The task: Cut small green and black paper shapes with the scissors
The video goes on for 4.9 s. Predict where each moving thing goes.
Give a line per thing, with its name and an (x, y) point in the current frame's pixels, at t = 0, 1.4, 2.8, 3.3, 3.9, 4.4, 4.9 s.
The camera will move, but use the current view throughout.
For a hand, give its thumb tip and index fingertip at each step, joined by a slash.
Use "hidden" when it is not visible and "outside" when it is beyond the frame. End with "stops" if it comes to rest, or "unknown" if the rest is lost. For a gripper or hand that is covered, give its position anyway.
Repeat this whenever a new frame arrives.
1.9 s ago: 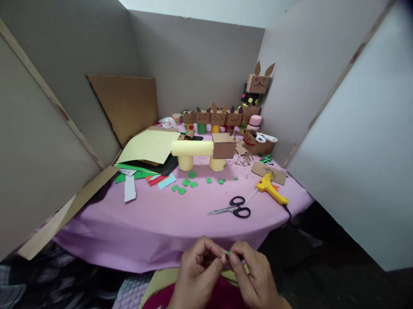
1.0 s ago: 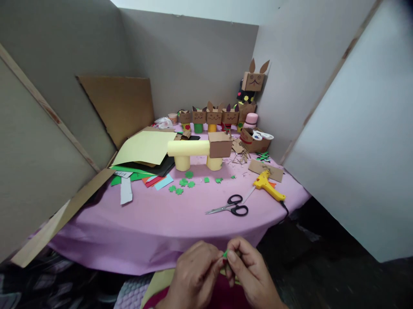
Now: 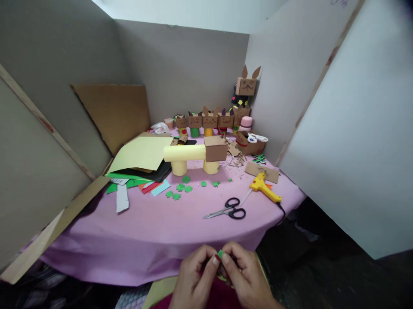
small green paper piece: (220, 254) (208, 203) stops
left hand: (219, 256)/(220, 271) (205, 202)/(208, 210) (206, 203)/(209, 212) (204, 202)/(205, 210) (204, 202)/(205, 209) (207, 204)/(209, 210) (205, 202)/(206, 210)
right hand: (222, 255)/(223, 269) (209, 201)/(210, 207) (209, 200)/(210, 207) (210, 198)/(209, 205) (206, 203)/(208, 208) stops

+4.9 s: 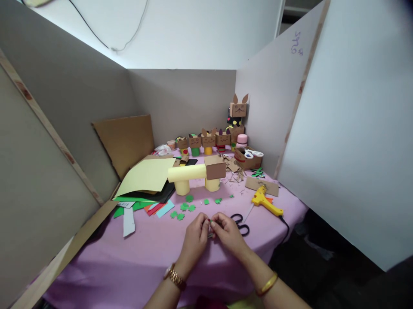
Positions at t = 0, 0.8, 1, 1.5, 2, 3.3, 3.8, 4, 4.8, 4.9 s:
black-handled scissors: (234, 224) (234, 224) (234, 224) (234, 224) (234, 224) (234, 224) (231, 228) (233, 219) stops
small green paper piece: (211, 221) hidden hidden hidden hidden (207, 218) (203, 214) (201, 214) (209, 219) (211, 220)
left hand: (210, 220)/(211, 228) (213, 222)/(214, 233) (211, 221)/(213, 232) (213, 229)/(218, 233) (213, 227)/(216, 234) (206, 218)/(205, 224) (204, 216)/(203, 219) (204, 216)/(202, 221) (210, 221)/(210, 230) (212, 222)/(211, 231)
right hand: (210, 223)/(213, 227) (213, 218)/(216, 231) (214, 218)/(215, 228) (216, 220)/(217, 227) (216, 221)/(217, 230) (229, 215)/(222, 216) (242, 230)/(229, 225) (241, 227)/(231, 217) (219, 227)/(224, 217) (221, 223)/(226, 213)

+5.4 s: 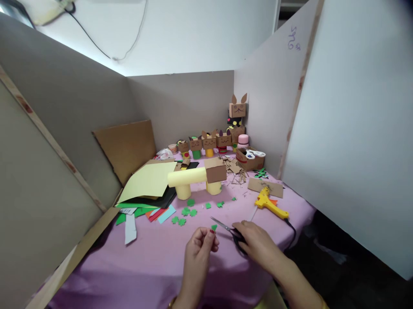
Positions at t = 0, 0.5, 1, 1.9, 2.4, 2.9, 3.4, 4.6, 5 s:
black-handled scissors: (232, 231) (226, 234) (226, 234) (226, 234) (226, 234) (227, 237) (224, 238) (227, 234) (226, 253)
small green paper piece: (214, 227) (219, 233) (222, 235) (226, 241) (218, 239) (206, 237) (208, 240) (220, 249) (211, 240)
left hand: (214, 230)/(215, 242) (219, 237)/(219, 249) (230, 246)/(226, 263) (223, 245)/(227, 253) (218, 244)/(218, 252) (206, 241)/(206, 248) (209, 246)/(209, 252) (219, 254)/(219, 266) (210, 249)/(210, 257)
right hand: (242, 245)/(231, 233) (225, 241)/(219, 234) (227, 243)/(228, 251) (228, 235)/(232, 246) (232, 230)/(232, 241) (242, 243)/(231, 238) (237, 241)/(222, 239) (219, 247)/(227, 227) (220, 270)/(219, 248)

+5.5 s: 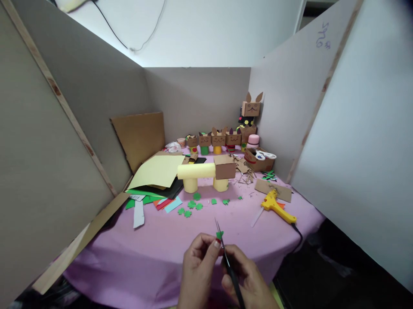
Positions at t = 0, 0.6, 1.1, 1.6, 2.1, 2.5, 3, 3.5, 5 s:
right hand: (223, 277)/(215, 261) (218, 282)/(213, 258) (218, 280)/(213, 259) (220, 280)/(213, 255) (221, 280)/(216, 267) (224, 285)/(219, 271) (226, 277)/(219, 267) (225, 285)/(222, 273) (225, 275)/(220, 269)

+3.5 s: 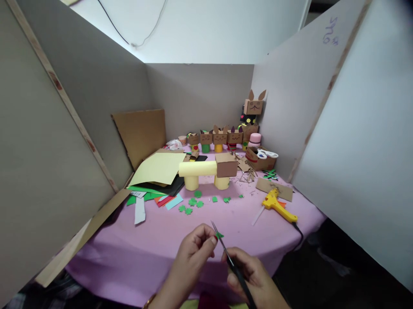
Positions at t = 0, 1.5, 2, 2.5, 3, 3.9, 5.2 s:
black-handled scissors: (229, 258) (228, 257) (228, 257) (227, 260) (228, 257) (229, 253) (231, 226)
small green paper piece: (219, 236) (220, 234) (221, 234) (219, 237) (223, 235) (220, 233) (221, 228)
left hand: (217, 237)/(216, 245) (219, 236)/(217, 244) (220, 234)/(219, 243) (218, 234)/(215, 244) (221, 234)/(220, 243) (218, 232)/(216, 237) (222, 227)/(221, 232)
right hand: (227, 281)/(223, 269) (227, 272)/(221, 266) (219, 276)/(216, 262) (223, 275)/(220, 270) (224, 273)/(219, 262) (222, 265)/(221, 259) (229, 238)/(227, 222)

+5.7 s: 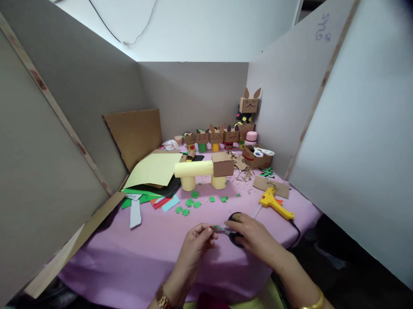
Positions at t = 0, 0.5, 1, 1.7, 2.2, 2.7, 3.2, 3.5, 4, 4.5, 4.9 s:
black-handled scissors: (229, 230) (228, 226) (233, 222) stops
left hand: (216, 228)/(215, 232) (214, 225)/(215, 229) (218, 229)/(222, 229) (216, 231)/(220, 229) (215, 229)/(219, 230) (217, 227)/(218, 233) (216, 226)/(215, 232) (216, 227)/(216, 233) (220, 231)/(217, 230) (214, 234)/(217, 226) (217, 235)/(221, 226)
right hand: (240, 235)/(224, 226) (230, 224)/(222, 223) (221, 225)/(218, 233) (220, 227)/(217, 232) (221, 227)/(218, 234) (220, 229)/(217, 237) (220, 228)/(216, 238) (219, 228)/(218, 238) (220, 232)/(217, 239) (221, 229)/(219, 237) (223, 228)/(219, 237)

